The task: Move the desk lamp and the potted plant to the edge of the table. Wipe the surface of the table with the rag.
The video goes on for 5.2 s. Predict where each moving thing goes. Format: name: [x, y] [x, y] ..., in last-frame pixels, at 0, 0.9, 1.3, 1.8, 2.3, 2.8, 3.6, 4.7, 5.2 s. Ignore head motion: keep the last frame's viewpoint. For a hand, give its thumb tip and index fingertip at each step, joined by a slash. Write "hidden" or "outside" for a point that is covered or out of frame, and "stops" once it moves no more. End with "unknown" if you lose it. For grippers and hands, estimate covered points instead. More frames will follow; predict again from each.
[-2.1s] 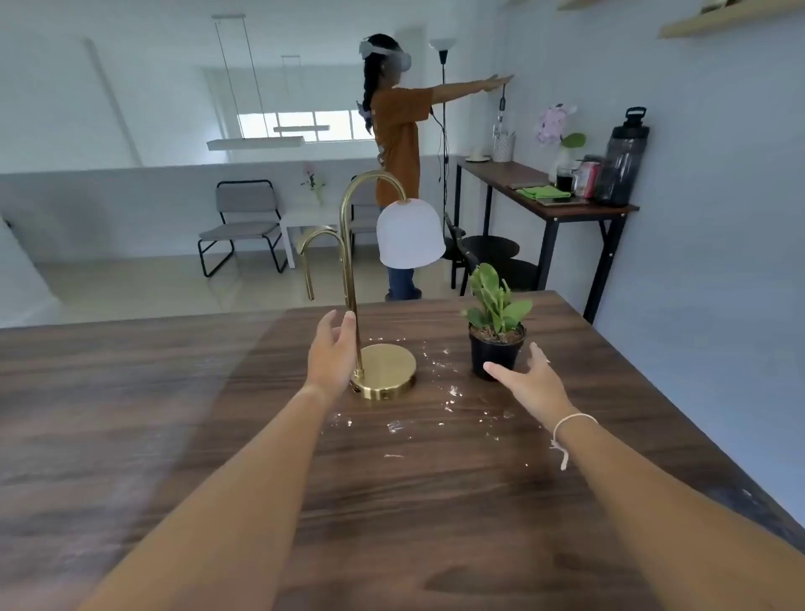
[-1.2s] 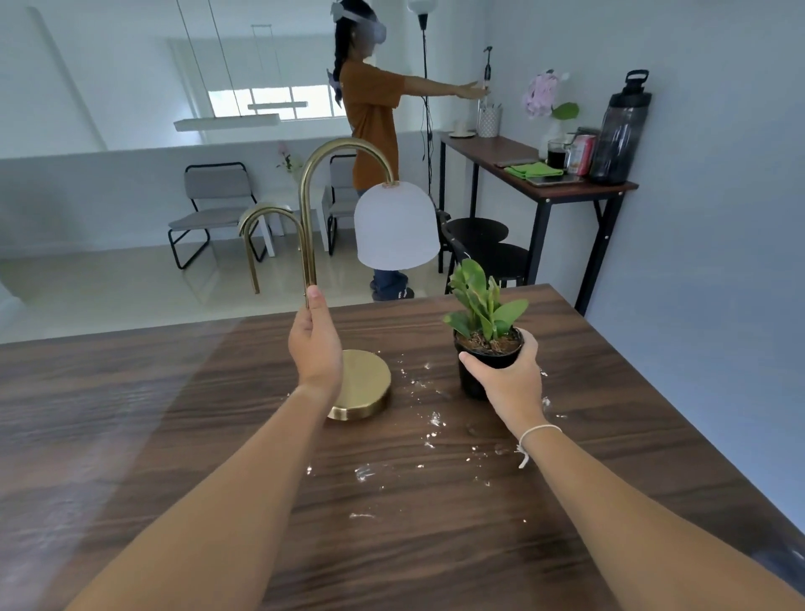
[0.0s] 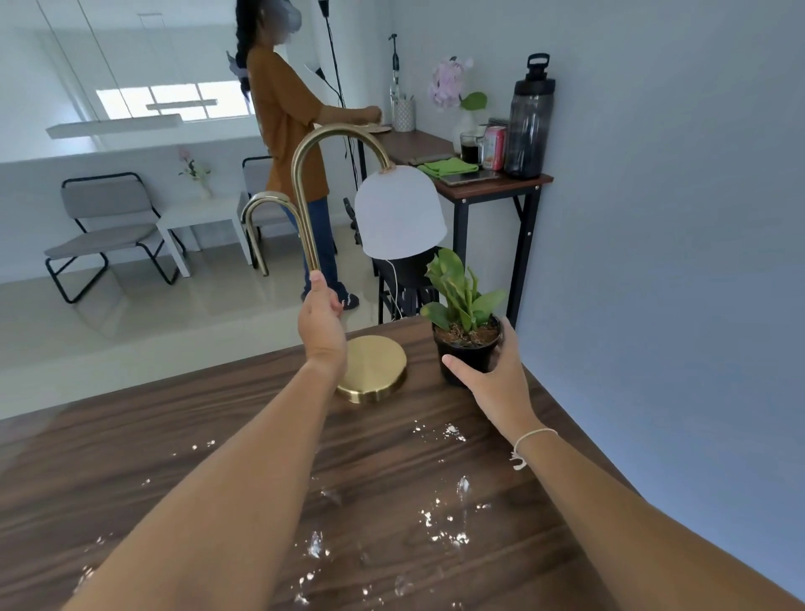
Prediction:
dark gray folded rag: outside outside outside [507, 515] [350, 467] [326, 425] [312, 408] [301, 503] [409, 470]
left hand: [316, 273]/[338, 307] outside/[252, 575] outside outside outside/[10, 603] [16, 585]/[57, 539] outside/[54, 547] outside/[50, 562] [2, 589]/[75, 546]
right hand: [436, 358]/[490, 316] outside outside [473, 596]/[474, 506] [206, 502]/[229, 428] [189, 447]/[215, 408] [205, 432]/[221, 401] [121, 599]/[123, 539] [309, 504]/[312, 459]

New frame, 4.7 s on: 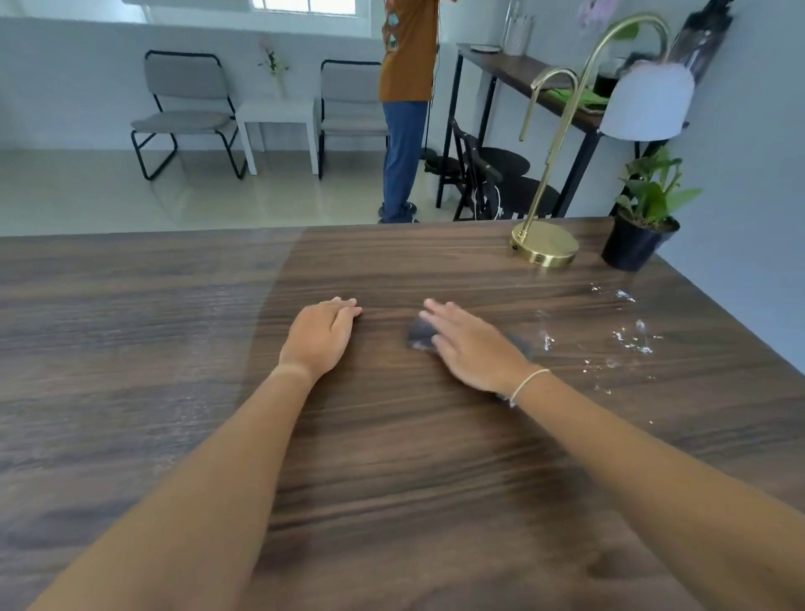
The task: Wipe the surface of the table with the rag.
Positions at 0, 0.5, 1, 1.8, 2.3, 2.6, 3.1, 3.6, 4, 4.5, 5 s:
dark gray folded rag: [463, 340] [552, 338] [664, 363] [644, 297] [607, 296] [593, 374] [488, 550] [528, 595] [732, 458] [668, 307] [644, 285]
left hand: [349, 310]/[362, 311] [368, 307]/[375, 305] [492, 280]/[496, 278] [510, 286]/[513, 284] [450, 300]/[450, 298] [423, 336]/[422, 332] [358, 428]/[374, 409] [405, 400]/[421, 383] [511, 357]/[516, 347] [500, 287]/[504, 284] [507, 286]/[503, 287]
right hand: [433, 332]/[419, 303] [536, 311]/[527, 288] [636, 347]/[614, 317] [609, 276]/[600, 261] [567, 278]/[556, 263] [552, 363]/[524, 335] [432, 521]/[401, 468] [463, 574]/[437, 498] [677, 428]/[662, 386] [624, 293]/[623, 281] [604, 265]/[606, 264]

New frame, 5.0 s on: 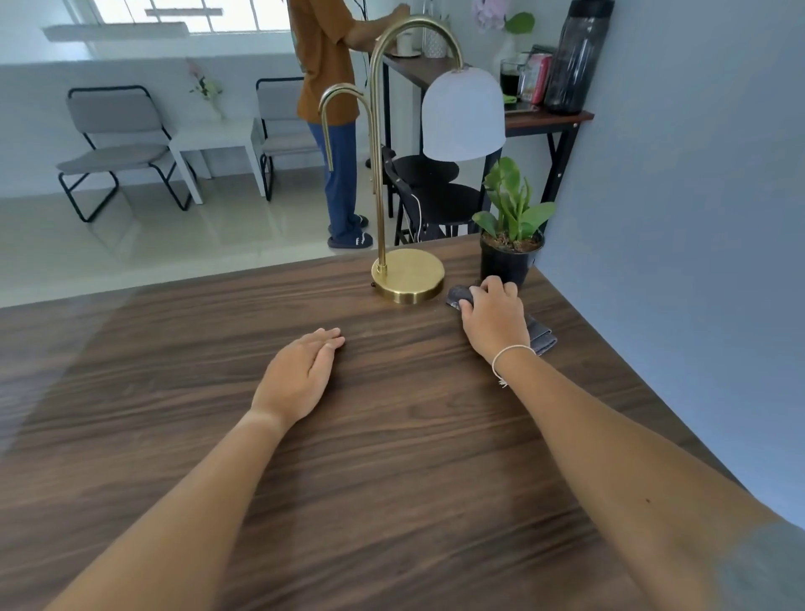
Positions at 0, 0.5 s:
dark gray folded rag: [502, 320] [485, 320]
left hand: [330, 345]/[345, 339] [318, 362]/[335, 352]
right hand: [466, 297]/[476, 292] [454, 304]/[457, 294]

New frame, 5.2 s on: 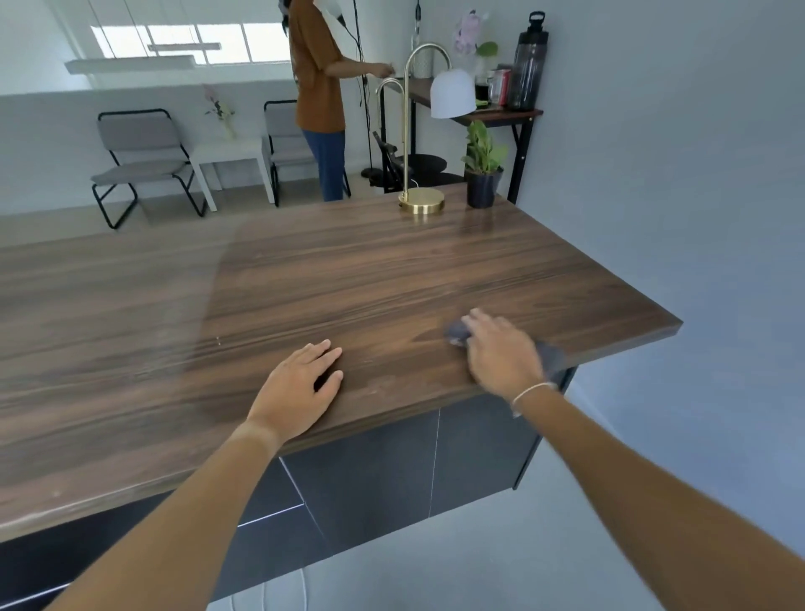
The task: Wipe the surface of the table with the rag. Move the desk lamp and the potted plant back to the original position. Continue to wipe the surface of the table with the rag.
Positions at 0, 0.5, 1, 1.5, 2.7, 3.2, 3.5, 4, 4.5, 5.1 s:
brass desk lamp with white shade: [406, 130] [406, 130] [406, 130] [406, 130] [405, 123] [407, 121] [383, 126] [327, 164] [311, 175] [316, 181]
green plant in black pot: [482, 168] [482, 168] [482, 168] [482, 168] [484, 169] [480, 171] [474, 180] [456, 207] stops
dark gray folded rag: [501, 346] [519, 341] [593, 291] [588, 284] [588, 284] [588, 284] [588, 284] [588, 284] [588, 284] [589, 297]
left hand: [337, 371]/[340, 345] [333, 363]/[334, 336] [403, 303]/[397, 284] [409, 246]/[400, 232] [404, 151]/[416, 156] [406, 140]/[411, 159] [382, 146]/[391, 164] [325, 181]/[344, 204] [314, 198]/[334, 214] [313, 242]/[311, 247]
right hand: [474, 337]/[468, 316] [496, 330]/[490, 310] [574, 272]/[570, 258] [546, 206]/[544, 203] [465, 184]/[498, 177] [465, 185]/[492, 178] [460, 198]/[484, 186] [447, 231]/[464, 212] [471, 236]/[490, 214] [553, 277]/[556, 261]

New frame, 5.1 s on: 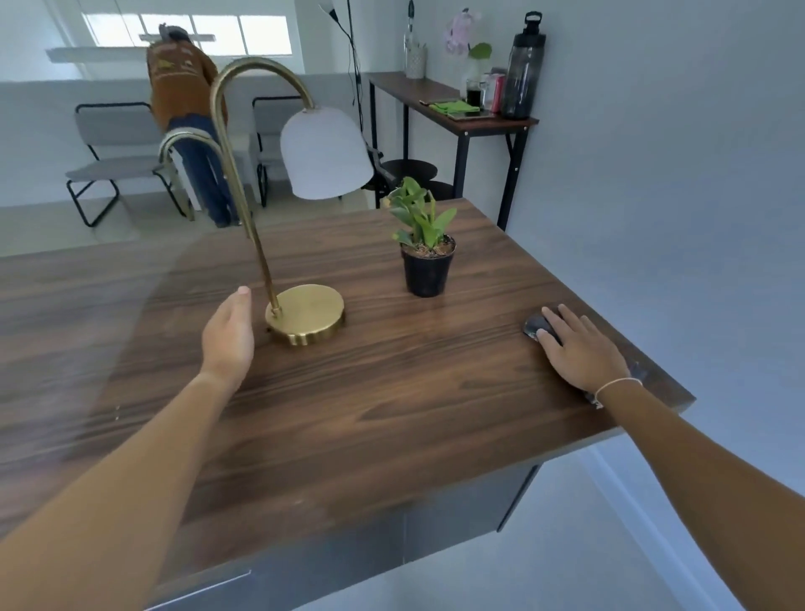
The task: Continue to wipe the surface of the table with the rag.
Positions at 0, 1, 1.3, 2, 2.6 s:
dark gray folded rag: [581, 353] [436, 415] [434, 416] [255, 478] [162, 507]
left hand: [242, 289]/[246, 289] [390, 359]/[379, 341] [453, 378]/[417, 349] [281, 443]/[261, 397] [202, 469]/[193, 416]
right hand: [540, 331]/[544, 308] [505, 343]/[502, 323] [499, 365]/[488, 339] stops

